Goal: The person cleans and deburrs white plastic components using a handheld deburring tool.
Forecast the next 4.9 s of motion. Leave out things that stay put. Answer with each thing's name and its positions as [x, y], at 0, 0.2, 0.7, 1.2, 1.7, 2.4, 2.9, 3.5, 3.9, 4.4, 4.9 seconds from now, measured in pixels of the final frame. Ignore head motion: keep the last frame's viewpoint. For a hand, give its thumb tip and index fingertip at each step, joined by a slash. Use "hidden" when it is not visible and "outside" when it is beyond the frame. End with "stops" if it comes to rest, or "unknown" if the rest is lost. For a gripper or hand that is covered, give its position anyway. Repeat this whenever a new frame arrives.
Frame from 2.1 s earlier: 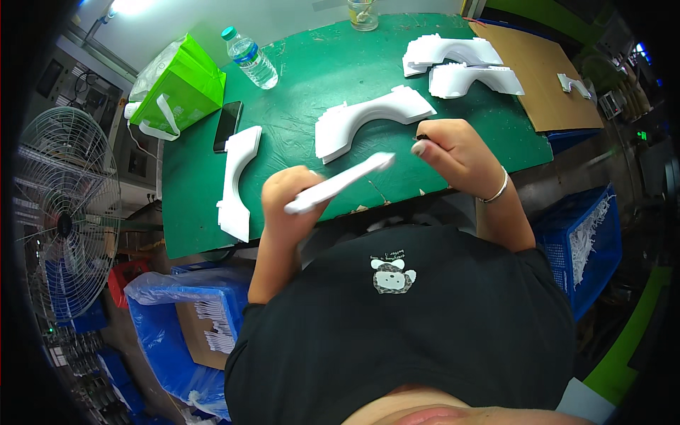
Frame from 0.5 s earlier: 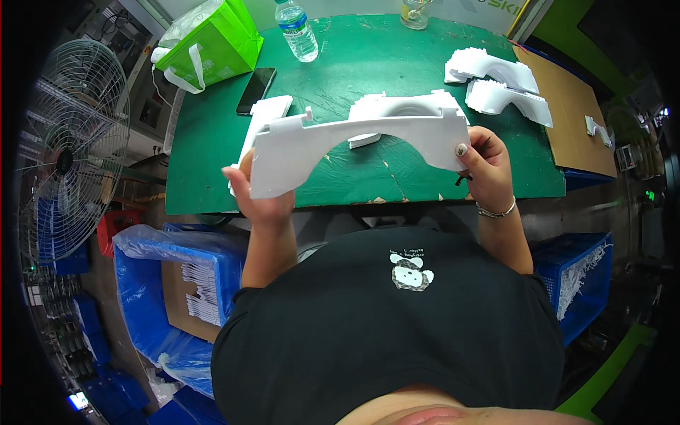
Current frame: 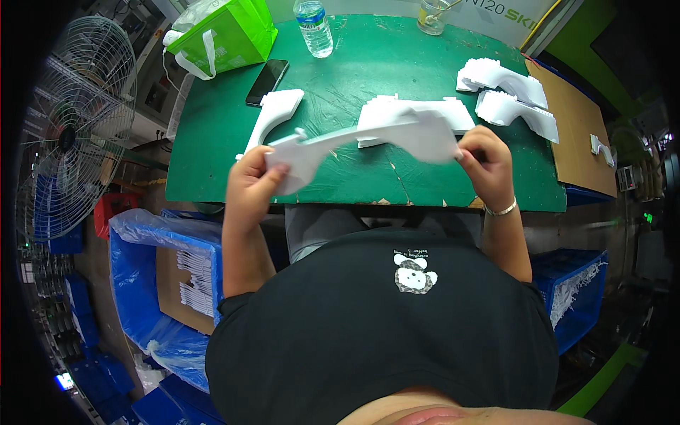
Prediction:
white arched plastic component: [356, 134] [260, 108] [259, 131] stops
white arched plastic component: [412, 104] [412, 104] [411, 107] [412, 107] [424, 154] [434, 180] [432, 196] [428, 200] [427, 207] [423, 207] [418, 227]
small black deburring tool: [464, 137] [461, 123] [430, 108] [438, 105] [458, 162] [440, 164] [446, 159] [447, 182] [464, 164] [446, 192] [446, 177]
left hand: [284, 165]/[283, 157] [233, 155]/[233, 151] [241, 173]/[233, 197] [351, 186]/[344, 197] [399, 171]/[397, 149] [412, 182]/[422, 164] [416, 201]/[431, 182] [412, 207]/[427, 190] [413, 218]/[430, 203] [407, 215]/[425, 201] [412, 236]/[431, 225]
right hand: [454, 157]/[461, 156] [448, 124]/[458, 119] [432, 112]/[429, 100] [438, 111]/[438, 101] [444, 171]/[446, 160] [448, 172]/[439, 153] [453, 165]/[446, 147] [449, 190]/[443, 169] [462, 172]/[457, 155] [454, 200]/[439, 181] [447, 185]/[439, 171]

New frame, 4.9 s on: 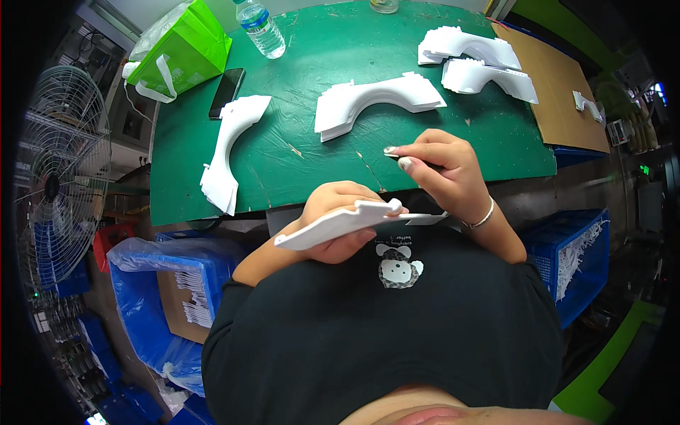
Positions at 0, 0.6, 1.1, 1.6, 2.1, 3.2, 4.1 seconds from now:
white arched plastic component: [380, 217] [378, 210] [376, 218] [344, 130] [323, 109] [388, 113] [301, 157]
small black deburring tool: [406, 158] [407, 195] [408, 170] [444, 161] [389, 146] [392, 201] [428, 90]
left hand: [375, 227]/[394, 213] [371, 222]/[391, 202] [377, 226]/[392, 214] [320, 143]/[334, 120] [335, 117]/[349, 106] [395, 147]/[401, 137] [307, 150]/[321, 113]
right hand: [408, 167]/[397, 153] [413, 196]/[394, 186] [401, 173]/[388, 169] [417, 179]/[421, 174] [399, 152]/[387, 152] [395, 202]/[410, 212] [414, 99]/[403, 108]

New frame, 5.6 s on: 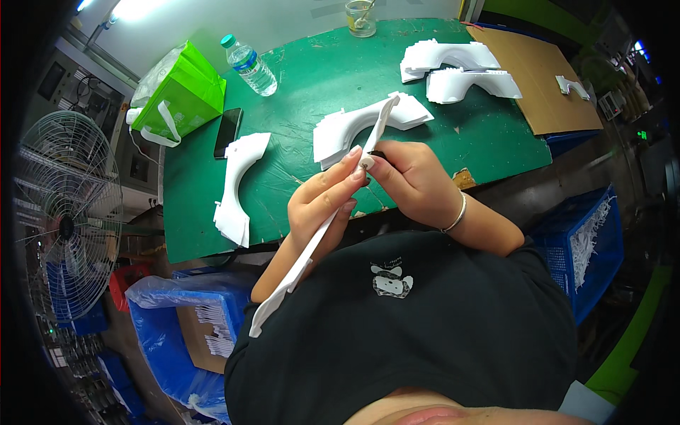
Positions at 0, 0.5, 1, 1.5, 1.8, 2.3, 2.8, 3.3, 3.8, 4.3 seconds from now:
white arched plastic component: [335, 212] [328, 170] [329, 169] [349, 160] [350, 170] [271, 171] [233, 172] [217, 174] [247, 192] [253, 196]
white arched plastic component: [367, 114] [367, 114] [367, 114] [367, 114] [367, 114] [367, 114] [363, 114] [371, 125] [393, 136] [375, 169]
small black deburring tool: [377, 155] [390, 131] [395, 138] [423, 113] [420, 125] [403, 128] [379, 108] [416, 130] [429, 145] [416, 166]
left hand: [353, 191]/[363, 168] [324, 165]/[343, 172] [327, 167]/[346, 161] [333, 178]/[340, 154] [331, 184]/[339, 156] [265, 182]/[267, 156] [235, 198]/[239, 191] [223, 196]/[221, 188] [229, 198]/[231, 190] [328, 177]/[331, 162]
right hand: [366, 161]/[372, 171] [368, 138]/[387, 142] [372, 148]/[389, 151] [402, 123]/[427, 129] [406, 133]/[429, 141] [397, 138]/[419, 146] [385, 113]/[379, 101] [413, 138]/[417, 134] [423, 150]/[424, 144] [410, 182]/[406, 179]

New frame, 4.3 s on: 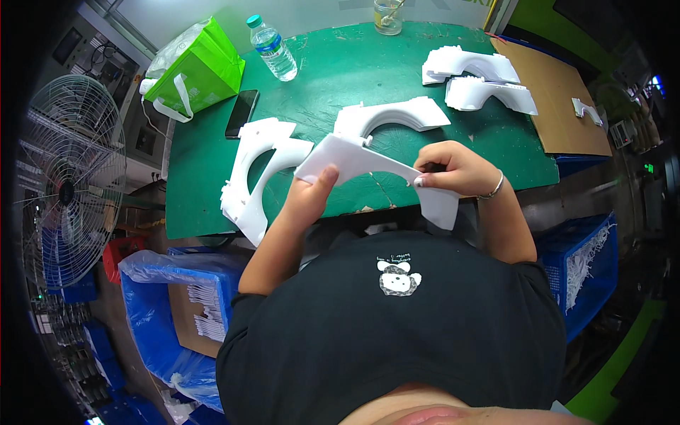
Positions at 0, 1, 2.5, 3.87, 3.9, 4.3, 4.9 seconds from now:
white arched plastic component: [391, 166] [404, 185] [398, 206] [342, 147] [342, 146] [354, 126] [385, 130]
small black deburring tool: [430, 168] [420, 136] [412, 176] [421, 178] [419, 178] [391, 180] [394, 210]
left hand: [342, 168]/[347, 153] [357, 191]/[374, 165] [360, 214]/[379, 194] [345, 148]/[362, 144] [355, 151]/[373, 146] [365, 139]/[377, 138] [391, 153]/[401, 147]
right hand: [423, 182]/[419, 180] [423, 148]/[421, 134] [421, 182]/[406, 172] [407, 182]/[414, 182] [399, 183]/[407, 184] [396, 185]/[390, 186] [387, 225]/[406, 215]

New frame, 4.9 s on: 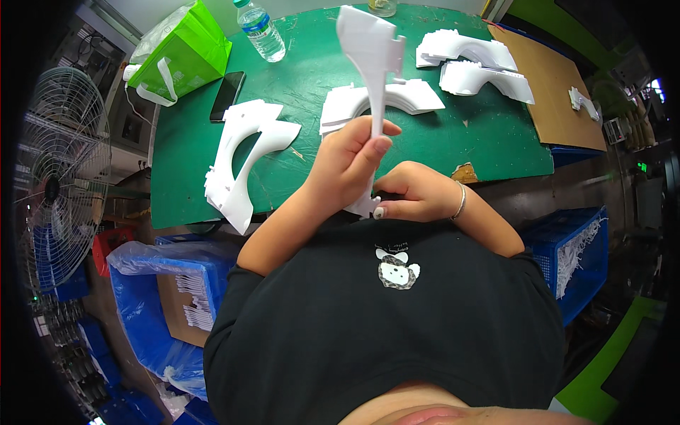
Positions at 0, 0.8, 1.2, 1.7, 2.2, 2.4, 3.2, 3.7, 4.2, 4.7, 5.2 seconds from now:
white arched plastic component: [377, 110] [281, 131] [305, 154] [313, 167] [312, 171] [312, 172] [342, 197] [341, 199] [347, 141] [353, 147] [310, 129]
small black deburring tool: [386, 197] [417, 147] [435, 112] [436, 112] [437, 118] [437, 121] [415, 136] [406, 141] [419, 111] [396, 125] [465, 101]
left hand: [383, 135]/[394, 129] [271, 118]/[303, 109] [319, 144]/[336, 113] [324, 164]/[346, 132] [323, 167]/[347, 138] [322, 170]/[346, 137] [373, 173]/[390, 145] [375, 175]/[383, 147] [347, 133]/[361, 144] [348, 139]/[367, 152] [312, 129]/[327, 109]
right hand: [377, 212]/[397, 201] [417, 129]/[407, 156] [421, 118]/[414, 128] [430, 115]/[407, 122] [430, 126]/[407, 130] [429, 125]/[409, 136] [397, 139]/[402, 148] [392, 144]/[399, 152] [397, 113]/[420, 127] [382, 126]/[404, 143] [439, 100]/[456, 118]

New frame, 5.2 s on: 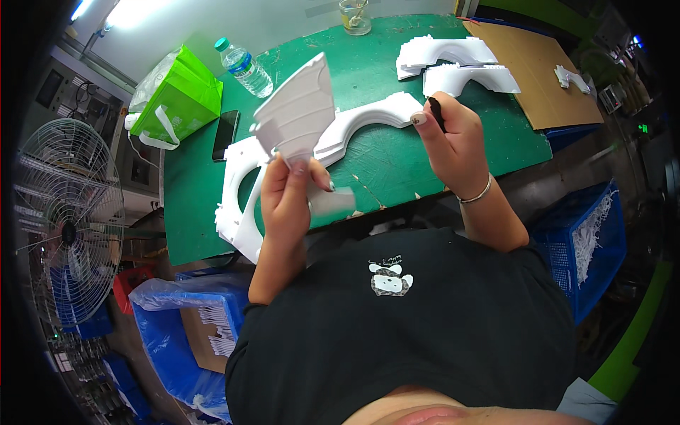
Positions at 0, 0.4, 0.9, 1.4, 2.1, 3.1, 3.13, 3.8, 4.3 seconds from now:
white arched plastic component: [297, 161] [332, 167] [338, 178] [342, 179] [298, 170] [284, 222] [284, 222] [280, 167] [277, 168]
small black deburring tool: [436, 109] [421, 119] [413, 129] [417, 138] [424, 120] [374, 172] [374, 172] [375, 180] [379, 182]
left hand: [299, 161]/[310, 140] [324, 176]/[331, 167] [326, 184]/[330, 168] [321, 180]/[325, 167] [303, 181]/[303, 174] [256, 258]/[296, 211] [258, 257]/[297, 210] [311, 168]/[324, 165] [304, 168]/[314, 151]
right hand: [409, 115]/[432, 127] [397, 128]/[426, 135] [400, 134]/[422, 140] [404, 148]/[439, 156] [412, 129]/[425, 138] [357, 196]/[357, 184] [357, 196]/[357, 185] [355, 194]/[363, 191] [357, 198]/[363, 194]

